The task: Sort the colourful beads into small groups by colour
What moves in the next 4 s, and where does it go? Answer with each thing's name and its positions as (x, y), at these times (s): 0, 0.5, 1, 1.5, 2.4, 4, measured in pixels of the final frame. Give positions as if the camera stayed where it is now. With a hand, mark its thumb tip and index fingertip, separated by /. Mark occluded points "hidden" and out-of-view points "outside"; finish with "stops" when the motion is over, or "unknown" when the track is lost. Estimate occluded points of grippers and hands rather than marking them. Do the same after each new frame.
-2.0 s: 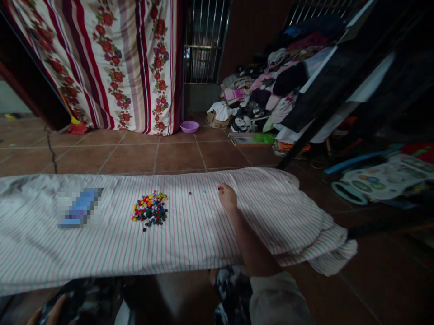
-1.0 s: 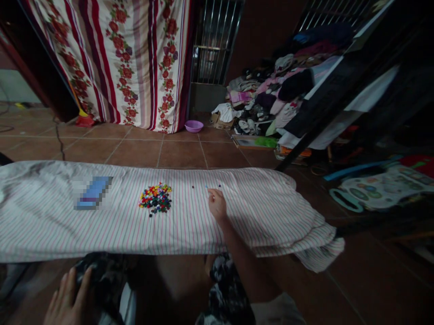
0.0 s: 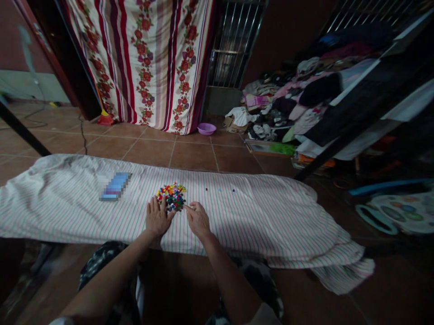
left hand: (174, 210)/(163, 197) (163, 212)/(164, 197) (161, 211)/(166, 200) (153, 209)/(154, 206) (159, 211)/(156, 199) (159, 211)/(155, 200)
right hand: (189, 211)/(183, 206) (189, 212)/(181, 205) (191, 211)/(185, 207) (191, 211)/(184, 208) (181, 201)/(179, 198) (220, 197)/(218, 196)

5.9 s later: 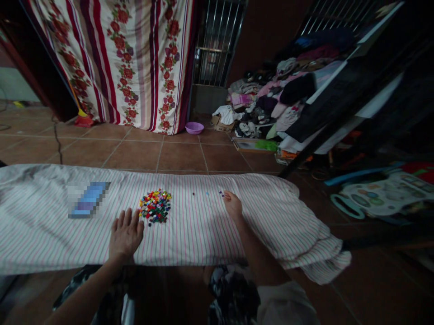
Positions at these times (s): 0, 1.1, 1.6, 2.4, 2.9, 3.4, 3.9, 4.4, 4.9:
grey bead: hidden hidden hidden hidden (177, 206) (203, 203) (223, 198) (234, 193) (235, 190)
right hand: (226, 198)/(223, 192) (176, 206)/(171, 205) (162, 210)/(161, 208) unknown

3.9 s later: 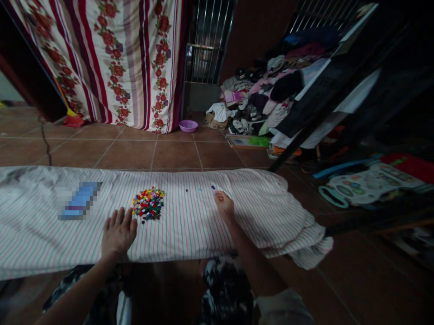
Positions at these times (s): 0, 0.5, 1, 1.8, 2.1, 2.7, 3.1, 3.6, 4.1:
grey bead: (216, 193) (226, 188) stops
dark green bead: hidden hidden hidden hidden hidden hidden (164, 202) (200, 193) (200, 196)
right hand: (216, 196)/(214, 194) (228, 190)/(224, 188) (230, 189)/(226, 188) (217, 191)/(212, 186) (181, 204)/(175, 201) (163, 205)/(160, 201) (166, 205)/(164, 203) (203, 196)/(197, 193) (201, 199)/(198, 196)

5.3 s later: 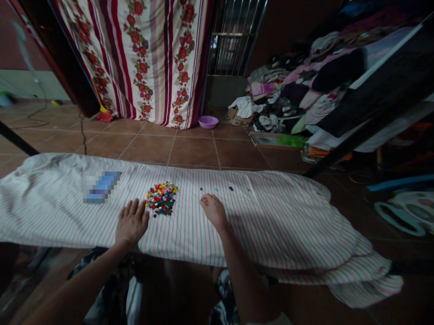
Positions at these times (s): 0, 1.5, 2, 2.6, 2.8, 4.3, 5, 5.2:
red bead: hidden hidden (190, 192) (223, 202) stops
right hand: (203, 201)/(201, 200) (169, 198)/(167, 197) (192, 195)/(188, 193) (224, 205)/(222, 205) (224, 205)/(221, 205) (199, 205)/(197, 207) (171, 204)/(163, 198) (169, 205)/(158, 197)

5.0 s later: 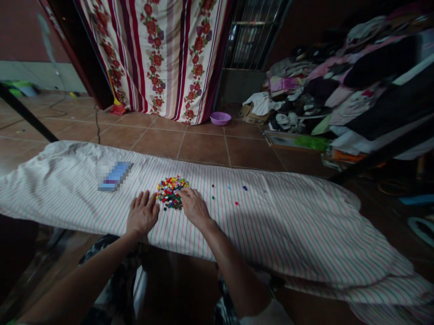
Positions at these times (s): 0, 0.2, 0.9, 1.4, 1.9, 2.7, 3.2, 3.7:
pink bead: hidden hidden hidden (217, 190) (260, 204) (259, 206) (259, 207) (269, 203)
right hand: (182, 199)/(174, 192) (180, 200)/(169, 191) (177, 198)/(172, 194) (218, 194)/(213, 191) (262, 208)/(257, 202) (262, 210)/(256, 204) (262, 209)/(256, 205) (269, 205)/(268, 199)

